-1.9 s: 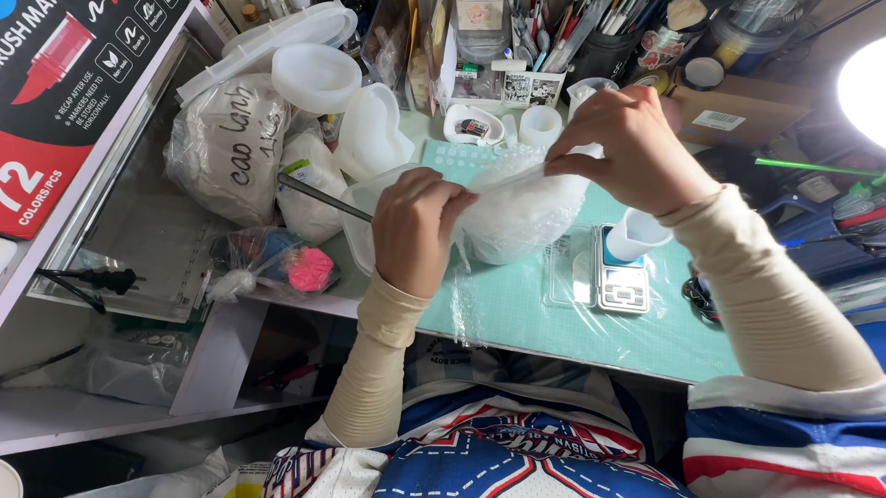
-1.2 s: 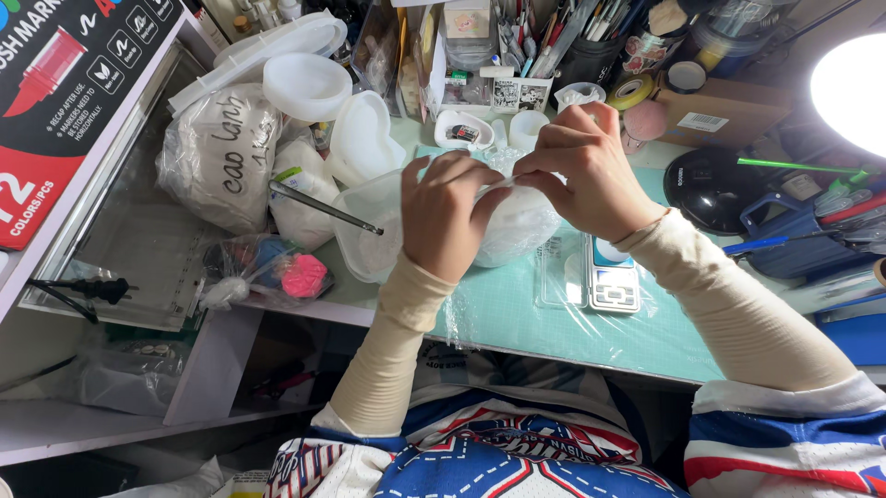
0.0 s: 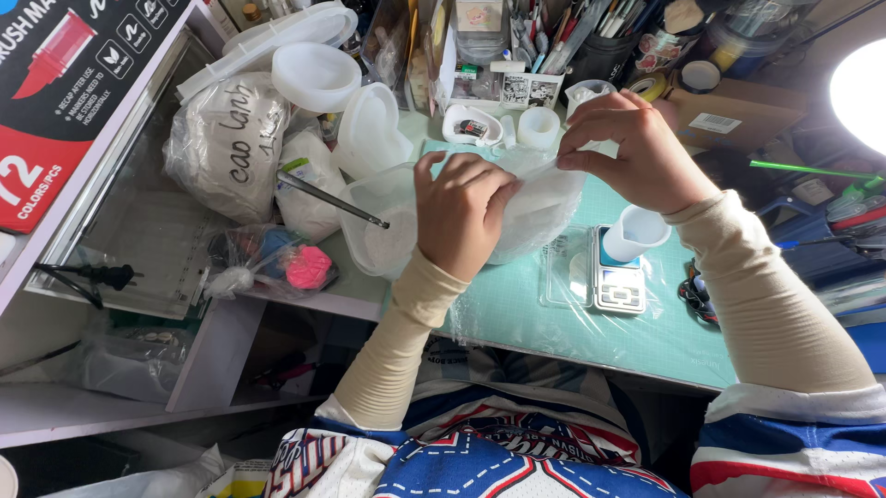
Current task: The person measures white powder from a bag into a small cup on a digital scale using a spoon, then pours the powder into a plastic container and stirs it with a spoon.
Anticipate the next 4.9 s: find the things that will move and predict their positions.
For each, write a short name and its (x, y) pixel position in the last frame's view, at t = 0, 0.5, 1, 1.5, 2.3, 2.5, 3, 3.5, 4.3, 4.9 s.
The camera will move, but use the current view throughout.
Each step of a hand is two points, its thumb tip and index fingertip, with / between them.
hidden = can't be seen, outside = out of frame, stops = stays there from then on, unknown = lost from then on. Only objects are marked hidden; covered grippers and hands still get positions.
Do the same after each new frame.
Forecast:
clear bag of white powder: (536, 208) (517, 219) (518, 218) (538, 147) outside (171, 423) outside outside outside outside
blue and yellow latex glue pouch: (245, 481) (245, 481) (245, 481) (245, 481) outside outside outside outside (344, 472) (379, 417)
left hand: (516, 186)/(512, 184) (491, 178)/(491, 179) (513, 185)/(490, 192) (524, 235)/(445, 145) outside outside outside outside (278, 438)/(285, 446) (365, 459)/(340, 455)
right hand: (562, 171)/(565, 159) (521, 269)/(508, 180) (523, 250)/(506, 197) (488, 208)/(468, 175) outside (142, 486)/(85, 479) outside outside (364, 435)/(360, 407) (397, 390)/(379, 376)

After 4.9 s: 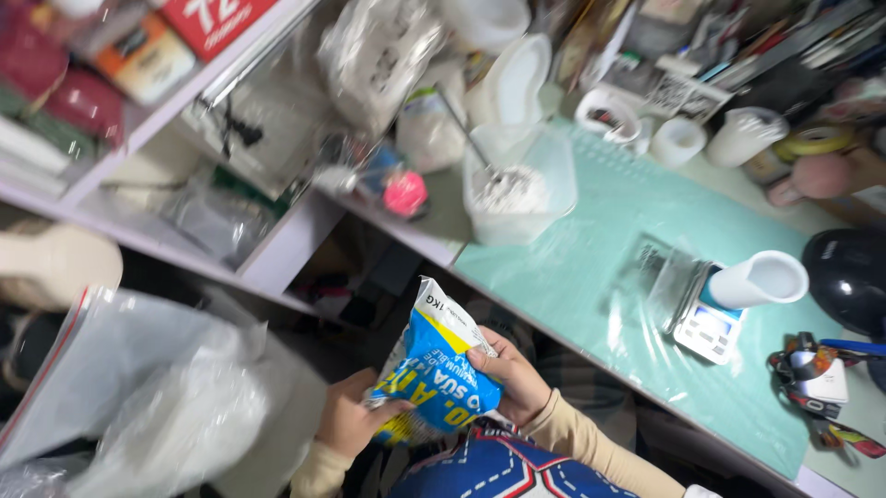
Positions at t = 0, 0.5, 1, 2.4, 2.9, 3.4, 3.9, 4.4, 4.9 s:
blue and yellow latex glue pouch: (436, 371) (402, 370) (381, 391) (423, 383) stops
square translucent plastic container: (518, 187) (518, 187) (518, 187) (518, 187) (546, 190) (563, 183) (553, 196) (560, 194) (563, 197)
long metal spoon: (467, 134) (467, 134) (467, 134) (467, 134) (467, 134) (467, 134) (553, 149) (604, 151) (606, 175)
left hand: (411, 403)/(385, 391) (385, 329)/(348, 329) (393, 313)/(372, 314) (346, 165)/(343, 144) (521, 227)/(497, 157) (556, 238)/(535, 132) (559, 236)/(522, 134) (563, 233)/(519, 140) (559, 241)/(521, 145)
right hand: (469, 352)/(449, 333) (437, 413)/(423, 390) (411, 440)/(394, 426) (617, 225)/(602, 200) (584, 229)/(593, 192) (628, 123)/(645, 113) (534, 147)/(547, 142) (603, 152)/(599, 142) (611, 160)/(611, 176)

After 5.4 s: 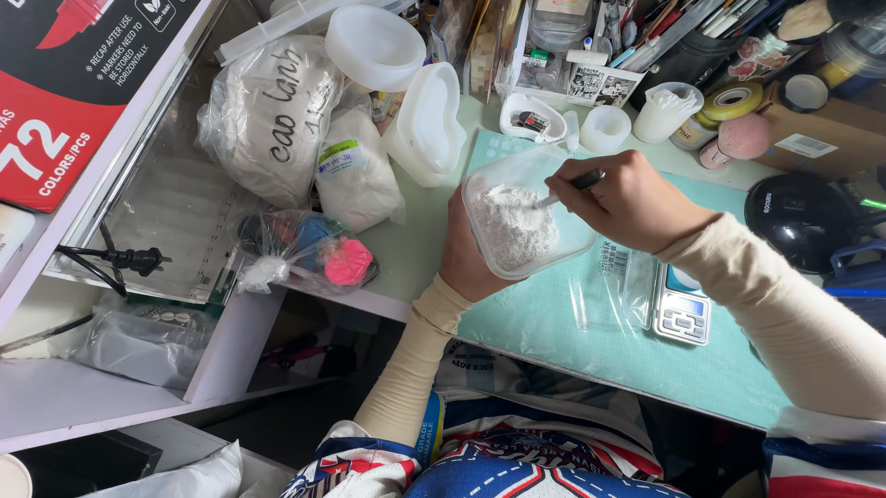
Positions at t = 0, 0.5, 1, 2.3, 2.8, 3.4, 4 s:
long metal spoon: (562, 192) (572, 173) (542, 227) (562, 185) (572, 197) (553, 198) (561, 211)
left hand: (541, 261)/(477, 178) (539, 264)/(472, 177) (531, 274)/(468, 180) (534, 269)/(472, 176) (540, 260)/(475, 171) (527, 271)/(470, 172) (518, 276)/(481, 174)
right hand: (550, 193)/(553, 191) (579, 149)/(578, 169) (551, 242)/(532, 232) (572, 184)/(570, 179) (563, 182)/(564, 205) (564, 216)/(555, 205) (571, 227)/(551, 216)

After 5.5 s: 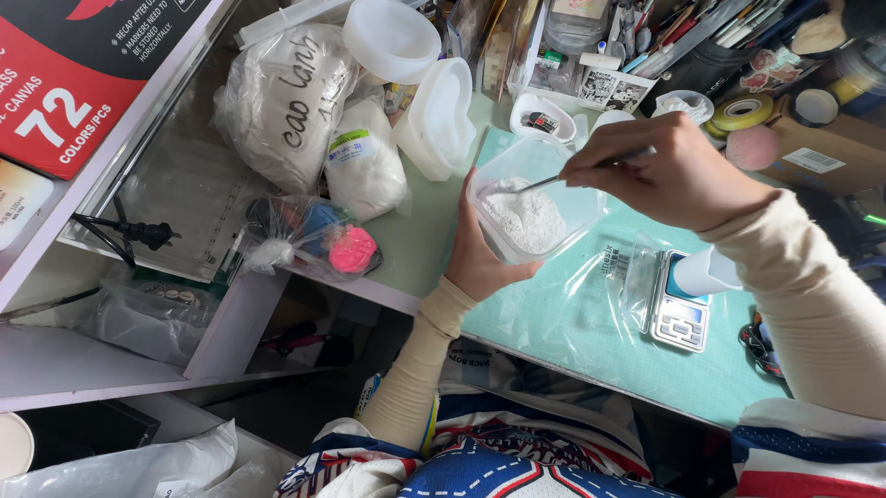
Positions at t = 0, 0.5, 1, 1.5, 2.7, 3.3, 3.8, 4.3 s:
long metal spoon: (573, 173) (563, 199) (583, 171) (569, 184) (574, 189) (567, 188) (578, 171) (583, 162)
left hand: (540, 264)/(470, 169) (536, 271)/(482, 172) stops
right hand: (578, 177)/(572, 172) (563, 209)/(559, 197) (592, 161)/(589, 162) (561, 181)/(562, 180) (579, 205)/(564, 198) (574, 202)/(554, 193) (567, 167)/(570, 168) (590, 147)/(584, 155)

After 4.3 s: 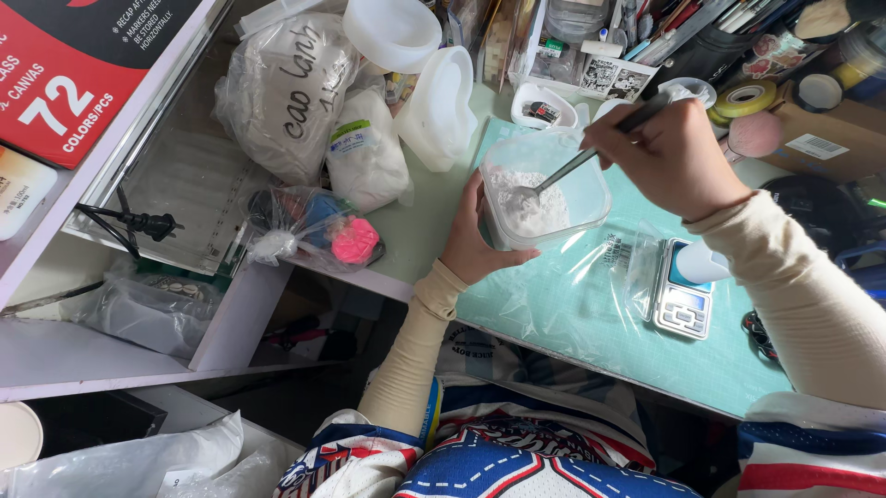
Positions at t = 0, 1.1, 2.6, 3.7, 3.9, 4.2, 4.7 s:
long metal spoon: (588, 152) (599, 159) (544, 179) (564, 177) (569, 175) (579, 167) (576, 146)
left hand: (536, 257)/(490, 165) (534, 257)/(486, 163) (584, 232)/(470, 203) (532, 249)/(476, 152) (533, 250)/(471, 157) stops
right hand: (595, 137)/(589, 145) (608, 151)/(601, 149) (552, 194)/(540, 188) (570, 189)/(567, 179) (565, 174)/(561, 170) (574, 155)/(571, 162) (579, 145)/(580, 138)

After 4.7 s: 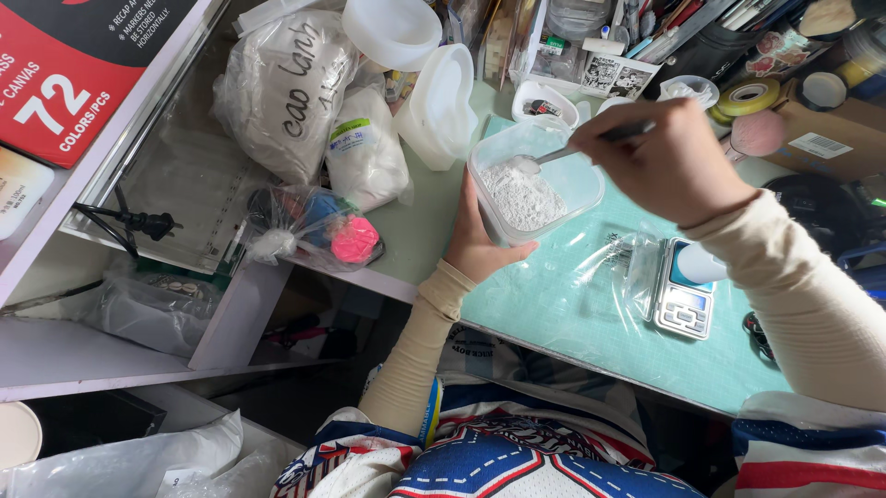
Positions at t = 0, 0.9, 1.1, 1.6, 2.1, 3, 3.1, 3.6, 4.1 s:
long metal spoon: (577, 147) (600, 150) (565, 177) (557, 173) (585, 161) (591, 175) (590, 176) (583, 156) (574, 158)
right hand: (580, 146)/(582, 139) (607, 150)/(601, 143) (570, 193)/(558, 179) (566, 190)/(550, 179) (575, 157)/(571, 160) (581, 169)/(576, 173) (582, 165)/(575, 175) (586, 166)/(579, 152) (574, 176)/(561, 163)

